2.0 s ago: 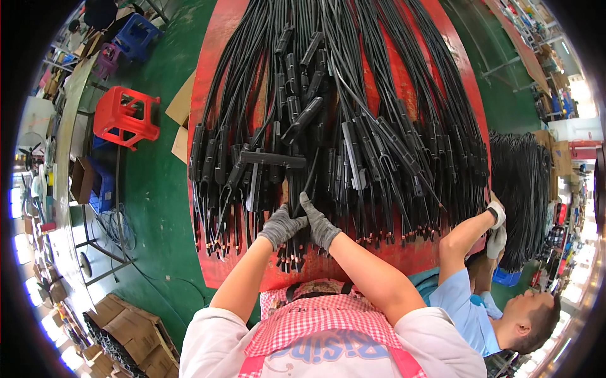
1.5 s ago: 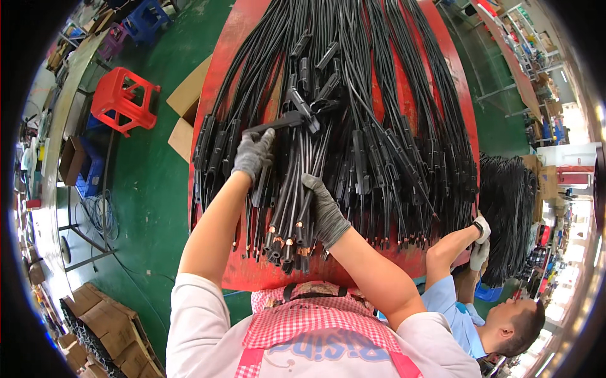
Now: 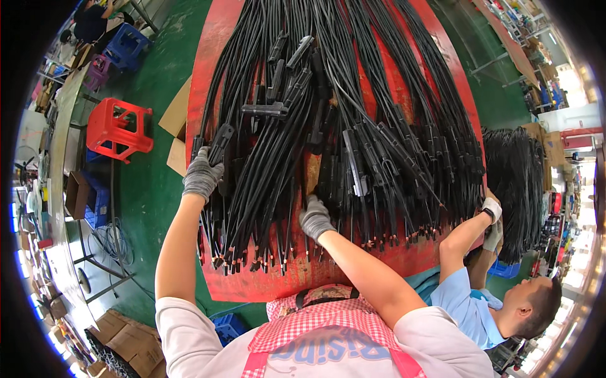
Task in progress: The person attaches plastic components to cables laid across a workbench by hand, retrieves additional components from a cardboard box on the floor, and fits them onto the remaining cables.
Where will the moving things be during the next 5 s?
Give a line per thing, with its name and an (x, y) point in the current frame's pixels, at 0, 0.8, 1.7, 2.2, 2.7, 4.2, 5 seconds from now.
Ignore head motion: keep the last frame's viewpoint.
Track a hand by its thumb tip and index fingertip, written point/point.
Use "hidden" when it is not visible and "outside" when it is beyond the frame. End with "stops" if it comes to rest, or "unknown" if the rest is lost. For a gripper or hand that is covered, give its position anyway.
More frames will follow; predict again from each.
black plastic handle sleeve: (220, 145) hidden (241, 145) stops
small bundle of black cables: hidden (286, 204) (285, 198) (245, 189) (276, 203) (234, 182) (310, 211)
bunch of black plastic handle sleeves: hidden hidden hidden (324, 115) (326, 124) (325, 206) (372, 297)
left hand: (219, 168)/(207, 150) (246, 150)/(233, 131) (273, 194)/(298, 199) (236, 193)/(262, 185) (282, 213)/(289, 203) (244, 163)/(268, 162) (325, 209)/(327, 207)
right hand: (301, 208)/(306, 195) (281, 195)/(288, 194) (281, 186)/(282, 191) (309, 126)/(331, 119) (311, 132)/(334, 129) (329, 241)/(332, 223) (383, 303)/(364, 286)

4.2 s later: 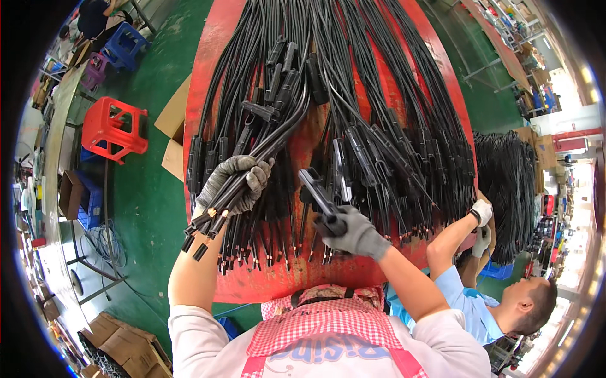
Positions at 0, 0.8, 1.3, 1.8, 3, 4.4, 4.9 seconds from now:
small bundle of black cables: (239, 178) (308, 210) (318, 208) (318, 210) (315, 206) (322, 208) (317, 206)
bunch of black plastic handle sleeves: (324, 206) (369, 294) (369, 302) (356, 287) (369, 299) (373, 297) (346, 279)
left hand: (249, 160)/(272, 160) (323, 209)/(326, 207) (329, 208)/(333, 203) (331, 211)/(332, 208) (326, 209)/(328, 200) (340, 205)/(339, 207) (335, 211)/(333, 210)
right hand: (328, 239)/(330, 222) (381, 299)/(361, 283) (385, 305)/(359, 299) (360, 282)/(345, 274) (365, 287)/(353, 287) (375, 265)/(351, 282) (344, 241)/(334, 261)

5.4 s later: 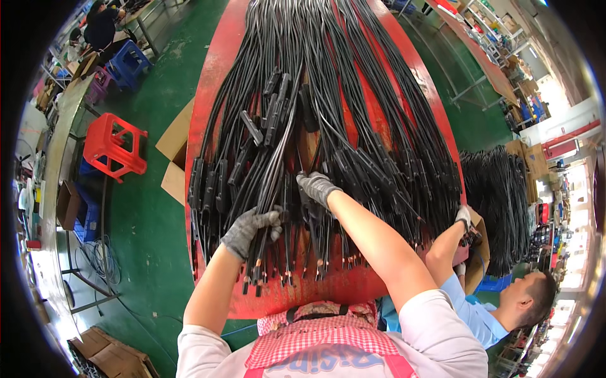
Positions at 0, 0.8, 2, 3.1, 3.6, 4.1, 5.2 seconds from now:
small bundle of black cables: (263, 217) (275, 221) (289, 221) (279, 219) (309, 220) (314, 216) (305, 218)
pair of black plastic handle sleeves: (308, 109) (308, 116) (312, 221) (302, 226) (371, 298) (373, 302) (356, 286)
left hand: (276, 215)/(278, 212) (262, 231)/(282, 233) (299, 217)/(311, 218) (288, 215)/(296, 222) (321, 214)/(323, 217) (328, 211)/(328, 215) (310, 210)/(318, 210)
right hand: (315, 186)/(308, 177) (303, 109)/(308, 90) (305, 191)/(318, 169) (306, 227)/(303, 212) (370, 287)/(361, 290) (372, 296)/(359, 299) (355, 252)/(337, 267)

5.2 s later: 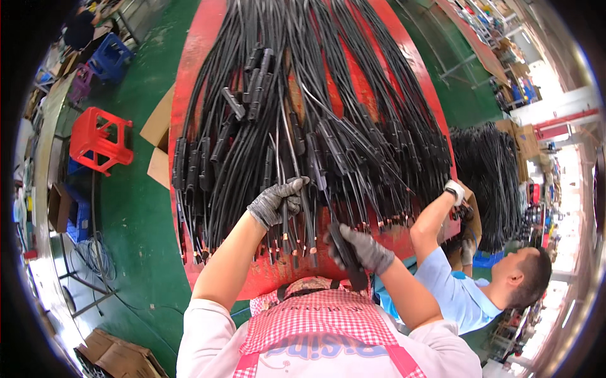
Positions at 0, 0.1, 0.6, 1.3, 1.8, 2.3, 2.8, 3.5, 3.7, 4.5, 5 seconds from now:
small bundle of black cables: (294, 189) (298, 188) (304, 192) (281, 201) (294, 204) (299, 181) (300, 184) (253, 185) (278, 198) (281, 199) (295, 179)
pair of black plastic handle sleeves: (347, 256) (358, 277) (348, 271) hidden hidden hidden hidden hidden hidden hidden hidden
black plastic handle sleeve: (259, 98) (259, 98) (259, 98) (259, 98) (283, 103) (376, 276) (360, 277) (292, 152) hidden hidden hidden
black plastic handle sleeve: hidden hidden hidden (251, 87) (251, 87) (251, 87) (251, 87) (251, 87) (263, 87) (308, 137) (344, 285)
left hand: (298, 181)/(306, 181) (306, 183)/(313, 181) (317, 188)/(316, 187) (281, 188)/(296, 192) (291, 199)/(305, 203) (305, 174)/(315, 177) (312, 179)/(314, 184) (251, 178)/(267, 185) (272, 193)/(288, 199) (279, 195)/(286, 191) (288, 165)/(295, 164)
right hand: (346, 222)/(328, 239) (355, 247)/(337, 263) (348, 238)/(333, 254) (273, 114)/(276, 108) (281, 97)/(281, 99) (368, 266)/(357, 266) (356, 260)/(345, 266) (280, 133)/(291, 133) (269, 107)/(277, 102) (334, 155)/(308, 143) (349, 266)/(329, 282)

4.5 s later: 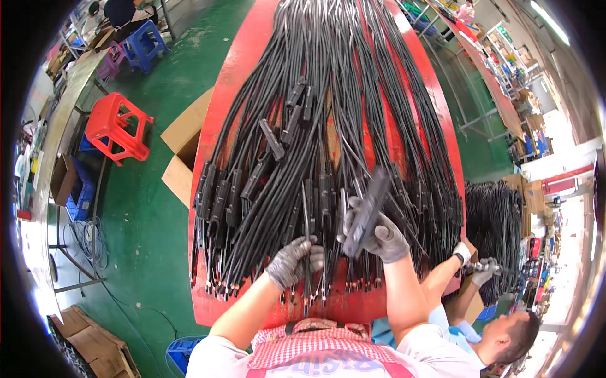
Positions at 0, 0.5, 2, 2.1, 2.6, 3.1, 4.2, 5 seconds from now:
thick bundle of black cables: (261, 222) (261, 222) (262, 217) (261, 215) (255, 208) (256, 209) (304, 225) (306, 210)
small bundle of black cables: (308, 246) (325, 229) hidden hidden hidden hidden hidden hidden
black plastic handle sleeve: (366, 213) (366, 340) (304, 204) (301, 205) (301, 205) (301, 205) hidden hidden
bunch of black plastic handle sleeves: hidden hidden (292, 121) (292, 121) (292, 121) (292, 121) (292, 121) (317, 105)
left hand: (307, 242)/(313, 238) (321, 215)/(327, 214) (270, 248)/(263, 217) (264, 250)/(254, 212) (245, 236)/(249, 205) (247, 229)/(242, 203) (316, 250)/(320, 246) (309, 257)/(320, 261)
right hand: (377, 223)/(350, 203) (367, 321)/(343, 330) (293, 230)/(297, 213) (294, 233)/(297, 218) (290, 243)/(292, 226) (271, 218)/(269, 220) (320, 170)/(327, 169) (312, 110)/(314, 102)

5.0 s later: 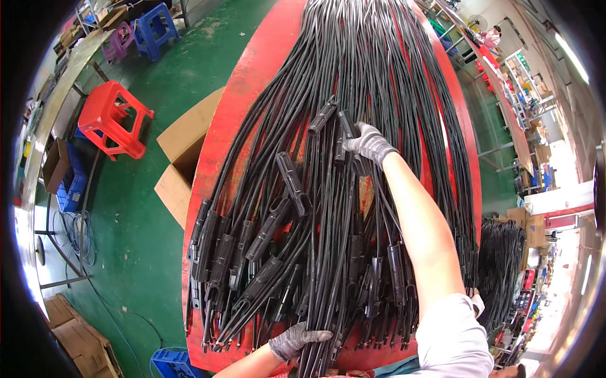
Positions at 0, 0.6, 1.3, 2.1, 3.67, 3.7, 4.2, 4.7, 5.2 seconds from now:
thick bundle of black cables: (327, 279) (323, 284) (328, 297) (334, 297) (307, 311) (295, 313) (343, 306) (349, 317) (298, 309)
bunch of black plastic handle sleeves: (351, 142) (345, 164) (361, 326) (374, 319) (370, 281) (365, 283) outside outside (349, 330)
left hand: (327, 335)/(337, 332) (327, 340)/(334, 335) (334, 327)/(337, 317) (336, 318)/(343, 312) (311, 324)/(319, 316) (304, 325)/(312, 318) (355, 315)/(357, 314) (353, 323)/(354, 323) (301, 321)/(309, 316)
right hand: (343, 146)/(346, 134) (342, 166)/(336, 163) (367, 300)/(352, 298) (379, 297)/(363, 300) (375, 244)/(372, 245) (376, 245)/(372, 246) (383, 358)/(353, 370) (380, 366)/(353, 377) (360, 278)/(342, 298)

